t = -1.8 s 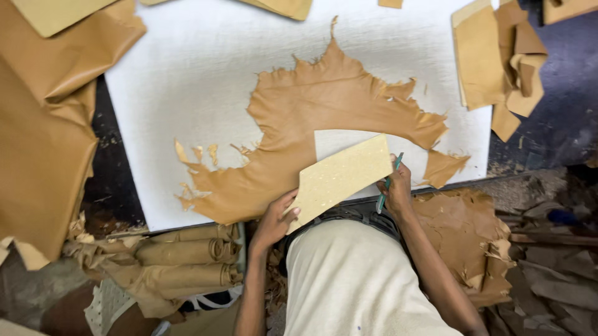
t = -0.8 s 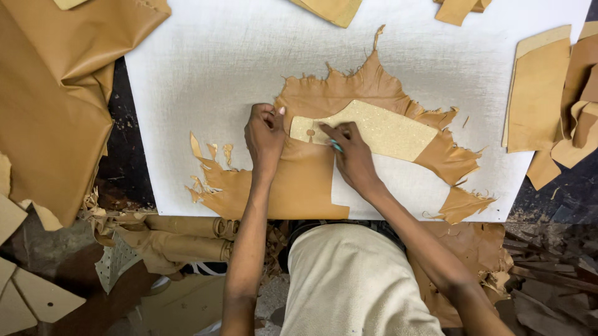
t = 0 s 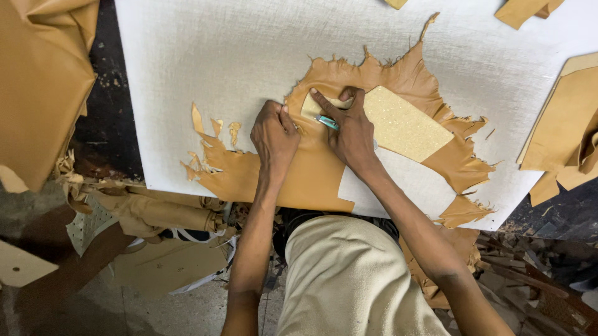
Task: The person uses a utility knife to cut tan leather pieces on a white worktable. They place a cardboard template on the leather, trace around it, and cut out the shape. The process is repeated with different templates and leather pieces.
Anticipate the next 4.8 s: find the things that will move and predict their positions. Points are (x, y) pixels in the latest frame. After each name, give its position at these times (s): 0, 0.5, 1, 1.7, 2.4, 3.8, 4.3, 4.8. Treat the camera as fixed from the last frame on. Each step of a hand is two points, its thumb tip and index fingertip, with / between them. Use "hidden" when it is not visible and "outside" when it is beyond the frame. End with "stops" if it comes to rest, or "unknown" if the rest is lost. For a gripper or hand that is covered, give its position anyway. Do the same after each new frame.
teal utility knife: (329, 123) (348, 130) (432, 175) (453, 186) hidden (485, 109) (425, 104) (362, 85)
tapered cream cardboard template: (388, 121) (374, 131) (375, 130) (409, 137) (402, 139) (383, 121) (396, 134) (397, 141)
ragged tan leather hide: (304, 168) (300, 187) stops
left hand: (285, 107)/(283, 112) (290, 132)/(290, 119) (300, 136)/(296, 126) (388, 153)/(353, 125) (390, 152)/(374, 128) (442, 156)/(434, 117) (383, 161)/(372, 129) (378, 158)/(370, 129)
right hand: (333, 126)/(316, 91) (337, 125)/(333, 108) (413, 170)/(437, 158) (439, 180)/(464, 170) (442, 196)/(460, 188) (474, 115)/(488, 109) (433, 112)/(425, 100) (355, 114)/(329, 115)

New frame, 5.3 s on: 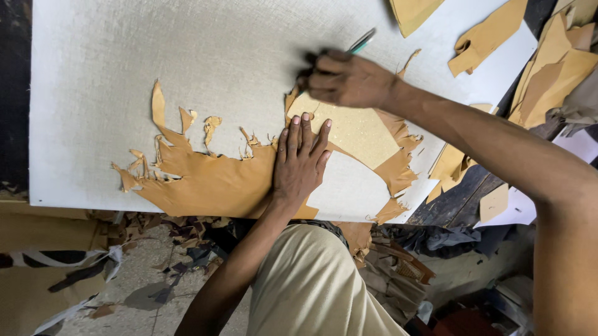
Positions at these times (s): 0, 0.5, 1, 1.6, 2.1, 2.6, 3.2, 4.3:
teal utility knife: (353, 50) (323, 93) (388, 101) (373, 112) (422, 182) (409, 197) (381, 228) (363, 197)
tapered cream cardboard template: (348, 130) (345, 121) (349, 118) (351, 131) (377, 151) (377, 173) (389, 179) (379, 173)
left hand: (329, 152)/(327, 122) (334, 156)/(331, 131) (340, 149)/(336, 120) (354, 155)/(341, 122) (363, 165)/(356, 128) (363, 197)/(392, 175) (352, 182)/(387, 178) (331, 149)/(362, 157)
right hand: (336, 91)/(311, 82) (330, 98)/(328, 85) (371, 115)/(360, 97) (376, 118)/(377, 108) (420, 193)/(422, 182) (407, 198)/(412, 192) (379, 236)/(383, 226) (335, 191)/(335, 176)

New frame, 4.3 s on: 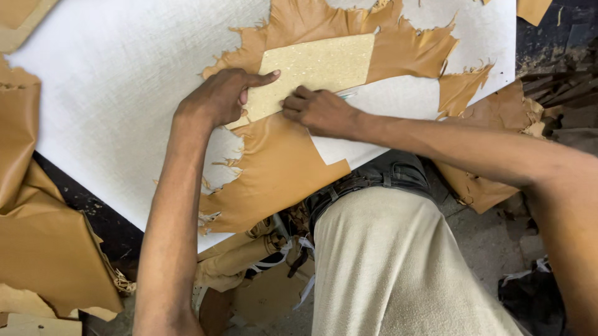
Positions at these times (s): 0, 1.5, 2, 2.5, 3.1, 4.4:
teal utility knife: (338, 96) hidden hidden hidden (336, 164) (359, 68)
tapered cream cardboard template: (299, 75) (93, 334) outside outside stops
tapered leather panel with yellow suede back: hidden hidden hidden (355, 50) (308, 169) (285, 69)
left hand: (237, 106)/(277, 76) (144, 329)/(128, 329) outside (206, 218)/(181, 192) (243, 214)/(247, 202) (205, 152)/(198, 143)

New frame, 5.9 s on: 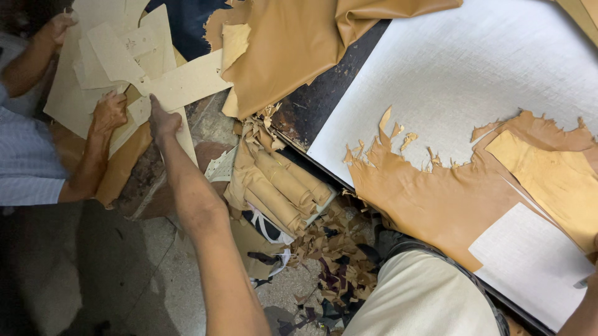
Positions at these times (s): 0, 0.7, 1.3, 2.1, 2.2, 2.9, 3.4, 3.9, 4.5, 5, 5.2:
teal utility knife: hidden outside outside outside outside (585, 328) (438, 242) (565, 204) (504, 215) outside outside
ragged tan leather hide: (439, 201) (401, 189) (425, 192) (425, 192) (425, 192) (425, 192) (425, 192) (425, 192) (413, 203) (575, 222) (579, 222)
tapered leather panel with yellow suede back: (551, 179) outside outside outside outside hidden hidden hidden hidden hidden hidden
jagged tan leather scrap: hidden (567, 202) outside (577, 306) (578, 299) (412, 232) (396, 258) hidden hidden hidden hidden
long beige cardboard template: (185, 84) hidden hidden hidden hidden (183, 68) stops
left hand: (174, 116)/(146, 91) (441, 229)/(451, 215) outside (573, 298)/outside (572, 293)/outside (399, 246)/(389, 241) (384, 254)/(381, 245) (187, 167)/(142, 149) (392, 172)/(387, 165) (547, 149)/(572, 124) (457, 172)/(464, 150)
right hand: (597, 263)/(596, 265) outside outside outside outside (564, 325)/(579, 334) (424, 244)/(421, 238) (528, 203)/(560, 205) (490, 216)/(504, 213) outside outside

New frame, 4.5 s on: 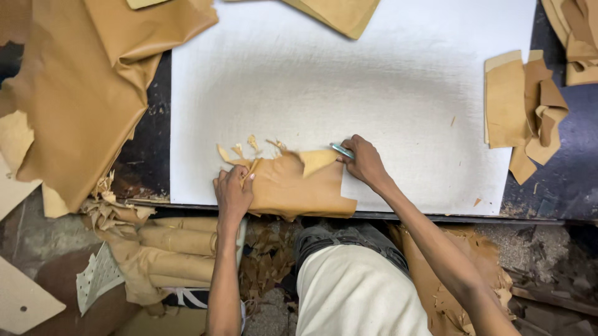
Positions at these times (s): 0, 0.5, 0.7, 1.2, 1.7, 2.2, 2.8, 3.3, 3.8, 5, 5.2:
teal utility knife: (343, 151) (511, 78) (478, 160) (448, 170) (458, 188) (450, 186) (454, 184) (433, 190) (431, 191) (432, 147) (437, 149)
ragged tan leather hide: (292, 185) (382, 125) (386, 123) (389, 125) (382, 156) (378, 159) (360, 166) (362, 184) (358, 204) (360, 172) (360, 171)
left hand: (255, 175)/(247, 172) (325, 95)/(323, 72) (293, 145)/(284, 128) (332, 155)/(327, 157) (330, 191)/(326, 187) (328, 151)/(322, 153) (306, 196)/(293, 187) (329, 147)/(317, 137) (296, 199)/(295, 190) (313, 120)/(308, 126) (311, 116)/(305, 121)
right hand: (336, 158)/(342, 150) (491, 85)/(499, 79) (466, 155)/(465, 157) (434, 166)/(441, 178) (446, 180)/(451, 188) (438, 177)/(446, 184) (426, 187)/(433, 186) (419, 202)/(426, 196) (420, 201)/(419, 199) (433, 144)/(437, 146) (431, 142)/(439, 149)

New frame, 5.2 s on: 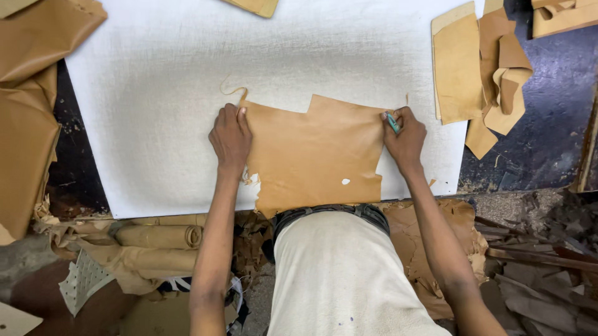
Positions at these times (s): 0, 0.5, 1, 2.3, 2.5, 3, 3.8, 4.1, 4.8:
teal utility knife: (392, 123) (387, 119) (354, 90) (427, 176) (401, 172) (388, 174) (392, 178) stops
yellow notched cardboard template: hidden hidden hidden (384, 103) (336, 148) (324, 150) (327, 146) stops
left hand: (242, 111)/(238, 117) (290, 150)/(284, 124) (250, 147)/(245, 125) (241, 180)/(243, 170) (263, 183)/(262, 173) (271, 181)/(268, 175) (275, 178)/(273, 172) stops
right hand: (385, 116)/(394, 122) (379, 109)/(389, 117) (344, 79)/(344, 83) (419, 153)/(424, 140) (383, 168)/(393, 148) (369, 172)/(385, 153) (377, 176)/(385, 153) stops

